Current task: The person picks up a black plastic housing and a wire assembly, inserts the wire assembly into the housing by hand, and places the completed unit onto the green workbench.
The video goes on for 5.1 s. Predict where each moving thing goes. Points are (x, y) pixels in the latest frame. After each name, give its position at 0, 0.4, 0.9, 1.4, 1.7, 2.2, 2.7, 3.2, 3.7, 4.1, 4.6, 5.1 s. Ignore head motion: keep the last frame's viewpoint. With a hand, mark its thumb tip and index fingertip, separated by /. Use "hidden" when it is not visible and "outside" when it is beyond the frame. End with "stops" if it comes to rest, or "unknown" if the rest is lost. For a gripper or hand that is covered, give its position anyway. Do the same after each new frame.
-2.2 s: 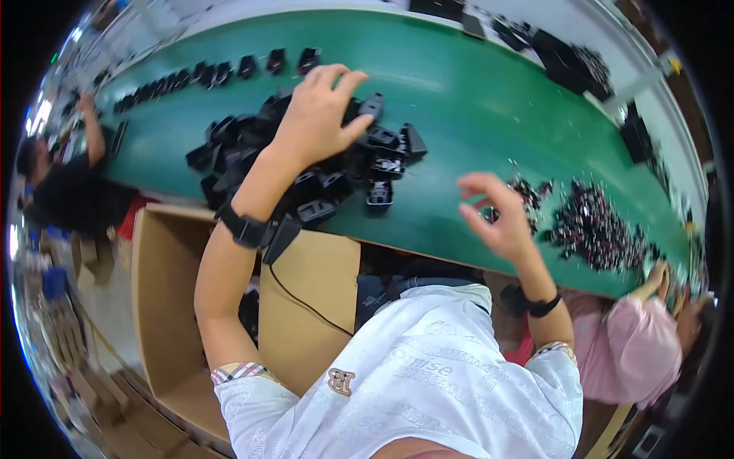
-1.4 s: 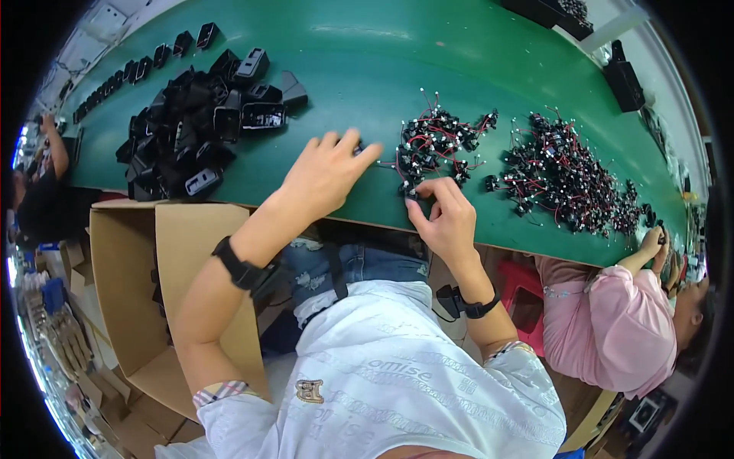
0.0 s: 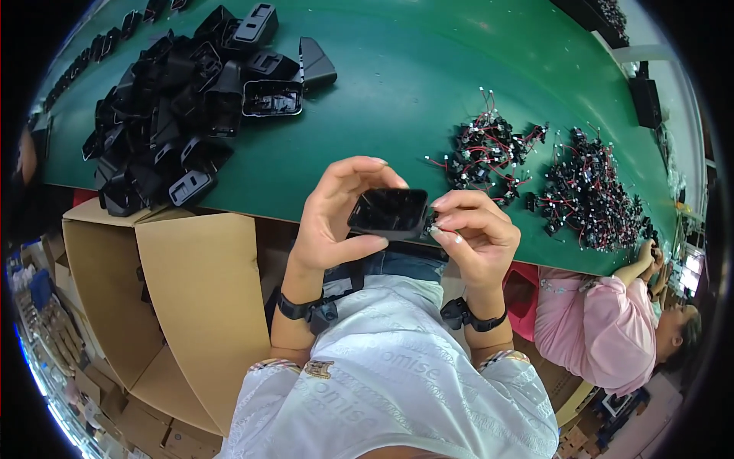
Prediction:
black plastic housing: (389, 212) (410, 193) (423, 187) (390, 208) (382, 202) (381, 204) (387, 210) (396, 196) (462, 179) outside outside outside
black plastic housing: (317, 63) (317, 63) (317, 63) (317, 63) (317, 63) (317, 63) (317, 63) (317, 63) (317, 63) (317, 63) (323, 70) (377, 100)
red wire assembly with connector: (435, 225) (454, 201) (429, 181) (399, 209) (394, 220) (382, 213) (387, 224) (398, 219) (422, 120) (436, 54) outside outside
left hand: (384, 240)/(382, 161) (399, 212)/(400, 169) (393, 210)/(407, 185) (375, 239)/(375, 156) (352, 216)/(375, 151) (352, 206)/(385, 151) (359, 206)/(395, 163) (376, 185)/(395, 153) (447, 161)/(432, 164) (349, 123)/(345, 116) (335, 78)/(324, 38) (383, 129)/(399, 103)
right hand: (432, 234)/(441, 225) (450, 210)/(462, 207) (422, 185)/(434, 187) (434, 209)/(434, 171) (401, 234)/(415, 176) (399, 221)/(395, 205) (405, 233)/(406, 226) (411, 234)/(409, 208) (479, 213)/(475, 190) (458, 19)/(468, 8) (476, 8)/outside (512, 198)/(524, 180)

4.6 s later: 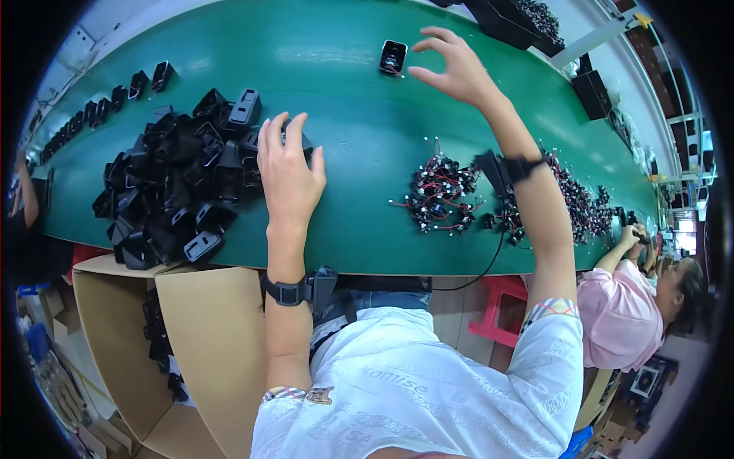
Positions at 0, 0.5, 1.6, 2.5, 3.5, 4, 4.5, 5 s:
black plastic housing: (305, 145) (349, 165) (387, 244) (385, 262) (393, 249) (392, 239) (408, 64) (391, 66)
black plastic housing: (252, 174) (252, 174) (252, 174) (252, 174) (252, 174) (252, 174) (252, 174) (290, 177)
red wire assembly with connector: hidden (469, 214) (439, 241) (395, 270) (400, 245) (411, 223) (404, 128) (396, 65)
left hand: (315, 150)/(304, 119) (356, 187)/(365, 166) (390, 272)/(384, 219) (375, 287)/(398, 228) (396, 273)/(374, 237) (386, 240)/(397, 208) (295, 179)/(285, 168) (305, 191)/(297, 177)
right hand: (418, 70)/(420, 48) (473, 224)/(480, 206) (441, 250)/(444, 233) (401, 276)/(405, 267) (410, 259)/(412, 240) (402, 277)/(404, 246) (397, 84)/(412, 73) (405, 78)/(411, 58)

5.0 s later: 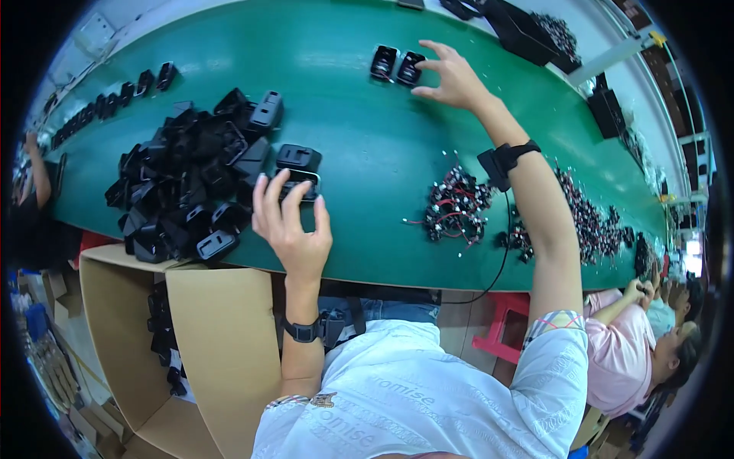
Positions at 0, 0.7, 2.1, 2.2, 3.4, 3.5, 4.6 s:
black plastic housing: (300, 186) (336, 204) (403, 263) (404, 269) (399, 273) (398, 271) (405, 242)
red wire assembly with connector: hidden (471, 235) (414, 274) (412, 279) (405, 284) (405, 282) hidden
left hand: (315, 200)/(308, 186) (348, 225)/(342, 199) (418, 289)/(392, 215) (416, 295)/(399, 219) (409, 315)/(397, 223) (409, 312)/(397, 222) (410, 256)/(394, 211)
right hand: (416, 88)/(422, 67) (465, 240)/(474, 228) (412, 277)/(419, 271) (415, 279)/(420, 273) (405, 288)/(412, 283) (406, 287)/(412, 282) (441, 249)/(408, 244)

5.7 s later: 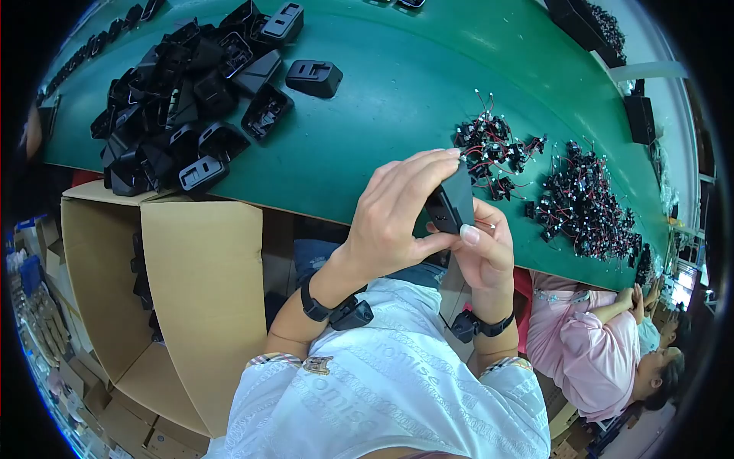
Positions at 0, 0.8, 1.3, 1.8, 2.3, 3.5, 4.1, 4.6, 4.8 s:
black plastic housing: (450, 197) (448, 212) (421, 148) outside outside stops
black plastic housing: (314, 78) (314, 78) (314, 78) (314, 78) (334, 88) (394, 179) (404, 183) (404, 183) (411, 187)
red wire assembly with connector: (485, 225) (480, 245) (473, 128) (455, 46) outside stops
red wire assembly with connector: hidden hidden hidden hidden hidden hidden hidden (561, 174) (546, 200)
red wire assembly with connector: hidden hidden hidden hidden hidden (532, 218) (547, 185) (526, 186) (526, 186)
left hand: (451, 229)/(457, 164) (452, 253)/(456, 171) (438, 191)/(409, 94) (365, 94)/(358, 62) (361, 108)/(359, 76) (366, 147)/(406, 152) (380, 153)/(411, 159) (383, 152)/(412, 158) (385, 154)/(421, 162)
right hand: (468, 234)/(450, 213) (464, 257)/(447, 210) (422, 201)/(441, 173) (421, 12)/(444, 7) (537, 120)/(541, 107) (525, 218)/(538, 200) (548, 190)/(575, 151) (546, 182)/(559, 161) (538, 204)/(542, 189)

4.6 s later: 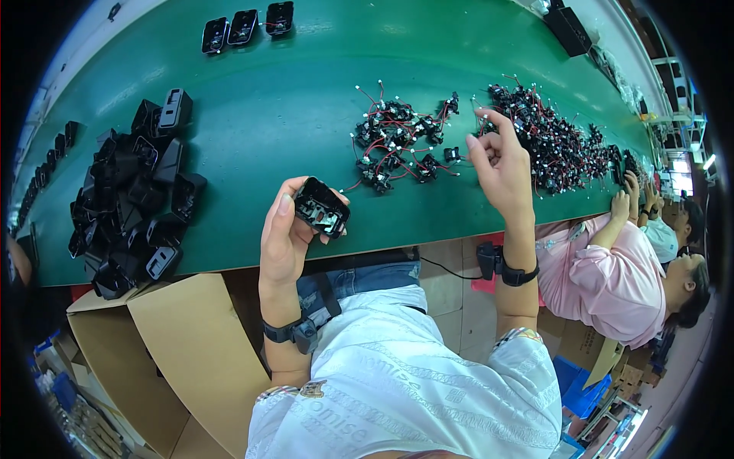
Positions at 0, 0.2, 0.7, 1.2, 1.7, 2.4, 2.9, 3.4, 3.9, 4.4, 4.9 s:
black plastic housing: (321, 208) (324, 210) (342, 226) (333, 233) (334, 240) (329, 235) (336, 228) (305, 217) (297, 17) (274, 20) (274, 20)
black plastic housing: (187, 195) (187, 195) (187, 195) (187, 195) (187, 195) (187, 195) (187, 195) (187, 195) (182, 199) (231, 191) (302, 187)
red wire assembly with connector: (484, 126) (468, 163) (374, 227) (372, 236) (346, 249) (324, 245) (380, 235) (349, 202) (304, 91) (276, 22) (276, 22)
left hand: (282, 192)/(318, 182) (283, 194)/(325, 183) (301, 199)/(349, 192) (300, 198)/(345, 195) (303, 202)/(345, 205) (286, 192)/(345, 205) (348, 182)/(361, 193) (311, 173)/(323, 175) (222, 189)/(194, 179) (255, 199)/(240, 193) (324, 208)/(296, 181)
right hand: (472, 142)/(478, 114) (461, 170)/(459, 153) (389, 231)/(391, 219) (382, 234)/(385, 229) (363, 247)/(362, 241) (347, 269)/(337, 236) (367, 246)/(358, 224) (338, 230)/(340, 208) (300, 37)/(307, 19) (348, 32)/(346, 9) (469, 168)/(471, 151)

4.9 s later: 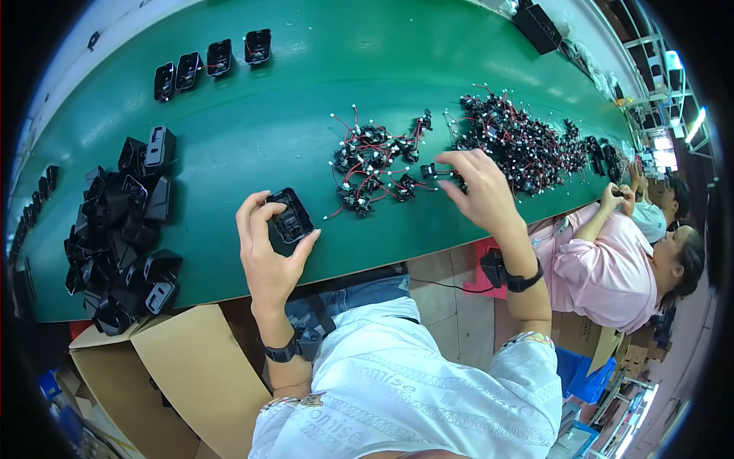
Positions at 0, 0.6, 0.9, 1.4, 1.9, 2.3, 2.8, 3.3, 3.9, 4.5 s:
black plastic housing: (289, 216) (291, 212) (290, 214) (296, 216) (297, 234) (286, 239) (310, 249) (311, 295) (320, 263) (320, 261)
red wire assembly with connector: (430, 171) (429, 171) (455, 148) (406, 169) (328, 231) (318, 231) (365, 216) (348, 306) (331, 279) (323, 275)
left hand: (311, 234)/(282, 210) (309, 231)/(289, 201) (309, 229)/(288, 202) (313, 230)/(299, 203) (326, 244)/(318, 223) (320, 241)/(310, 227) (335, 265)/(312, 229) (325, 322)/(309, 251) (299, 267)/(312, 215) (285, 264)/(316, 216)
right hand: (448, 181)/(448, 165) (432, 175)/(428, 159) (453, 147)/(450, 132) (412, 169)/(416, 150) (337, 228)/(342, 206) (337, 241)/(334, 224) (367, 217)/(368, 208) (351, 306)/(351, 298) (340, 276)/(344, 273) (340, 293)/(330, 268)

